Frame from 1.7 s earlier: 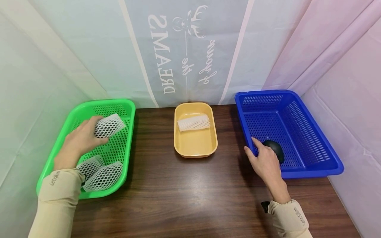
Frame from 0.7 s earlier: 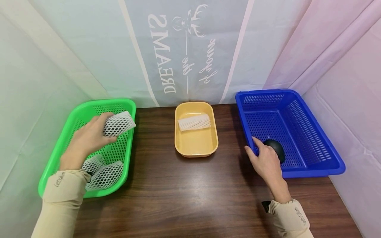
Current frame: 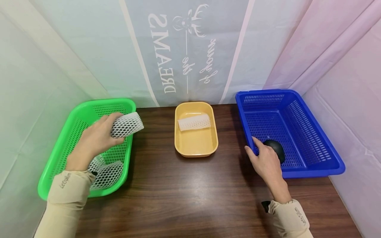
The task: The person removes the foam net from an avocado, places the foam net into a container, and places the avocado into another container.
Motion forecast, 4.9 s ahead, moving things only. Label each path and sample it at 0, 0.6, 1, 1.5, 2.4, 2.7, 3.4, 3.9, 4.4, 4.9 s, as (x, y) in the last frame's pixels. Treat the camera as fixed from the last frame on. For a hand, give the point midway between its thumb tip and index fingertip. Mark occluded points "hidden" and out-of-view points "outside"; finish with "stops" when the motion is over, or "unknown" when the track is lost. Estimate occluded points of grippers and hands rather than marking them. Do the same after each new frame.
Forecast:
white foam net: (126, 125) (132, 127) (135, 128) (140, 130) (152, 139) (158, 143) (165, 150) (172, 156) (179, 160) (186, 164)
dark green avocado: (121, 127) (128, 129) (130, 129) (135, 132) (148, 140) (154, 144) (162, 151) (168, 156) (175, 161) (183, 165)
left hand: (125, 127) (131, 128) (133, 129) (137, 131) (151, 140) (156, 144) (165, 152) (171, 156) (179, 161) (186, 166)

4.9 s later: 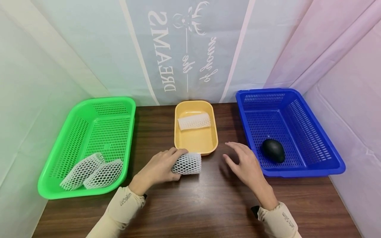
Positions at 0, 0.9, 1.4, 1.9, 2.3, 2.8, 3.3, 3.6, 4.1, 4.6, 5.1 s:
white foam net: (186, 163) (192, 169) stops
dark green avocado: (183, 164) (189, 169) (192, 170) (193, 171) (192, 170) (192, 170) (192, 169) (192, 169) (195, 169) (199, 169) (202, 170)
left hand: (186, 165) (193, 171) (196, 172) (197, 172) (193, 173) stops
right hand: (229, 151) (223, 159) (223, 161) (221, 163) (221, 164) (216, 170) (211, 172) (210, 170) (208, 169) stops

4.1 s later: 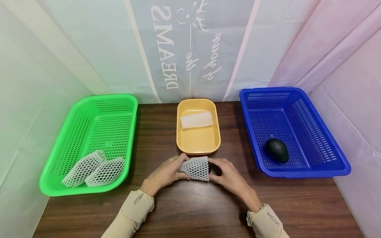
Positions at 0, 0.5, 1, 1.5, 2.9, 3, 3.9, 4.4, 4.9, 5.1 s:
white foam net: (195, 168) (196, 168) (195, 169) (196, 169) (194, 166) (194, 166) (190, 162) (186, 159) (182, 156) (180, 154)
dark green avocado: (197, 169) (201, 169) (204, 169) (206, 169) (211, 168) (211, 168) (214, 164) (214, 163) (214, 160) (216, 159)
left hand: (192, 172) (193, 172) (192, 173) (192, 173) (187, 169) (186, 169) (182, 164) (178, 160) (175, 155) (174, 153)
right hand: (210, 169) (208, 170) (208, 171) (208, 171) (212, 168) (213, 168) (217, 164) (219, 163) (222, 162) (223, 161)

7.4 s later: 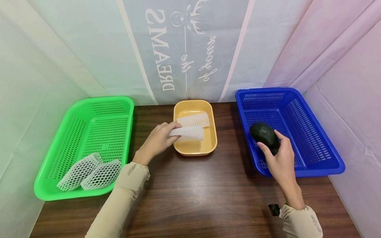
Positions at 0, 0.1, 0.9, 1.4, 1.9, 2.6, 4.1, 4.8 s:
white foam net: (186, 134) (187, 133) (193, 130) (197, 129) (196, 133) (195, 134) (193, 141) (193, 141)
dark green avocado: (264, 136) (264, 136) (263, 141) (263, 143) (262, 146) (263, 150) (260, 151) (260, 151)
left hand: (183, 133) (184, 132) (190, 129) (195, 127) (195, 129) (191, 130) (175, 127) (161, 127)
right hand: (273, 138) (273, 139) (271, 141) (270, 145) (269, 146) (267, 143) (262, 143) (252, 146)

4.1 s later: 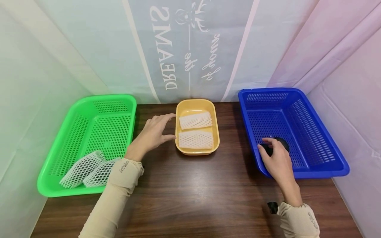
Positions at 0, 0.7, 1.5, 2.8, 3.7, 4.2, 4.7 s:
left hand: (178, 126) (163, 126) (146, 124) (114, 133) (101, 149) (99, 157) (96, 158)
right hand: (266, 143) (255, 146) stops

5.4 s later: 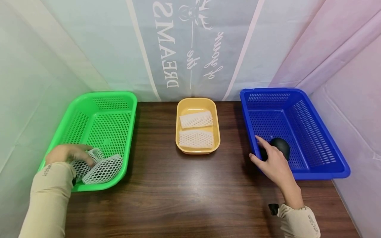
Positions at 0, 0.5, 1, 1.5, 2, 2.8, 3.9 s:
avocado in white foam net: (82, 166) (82, 166) (83, 164) (85, 163) (86, 160) (93, 148) (103, 138)
left hand: (92, 158) (91, 158) (94, 155) (95, 155) (95, 152) (104, 143) (115, 139)

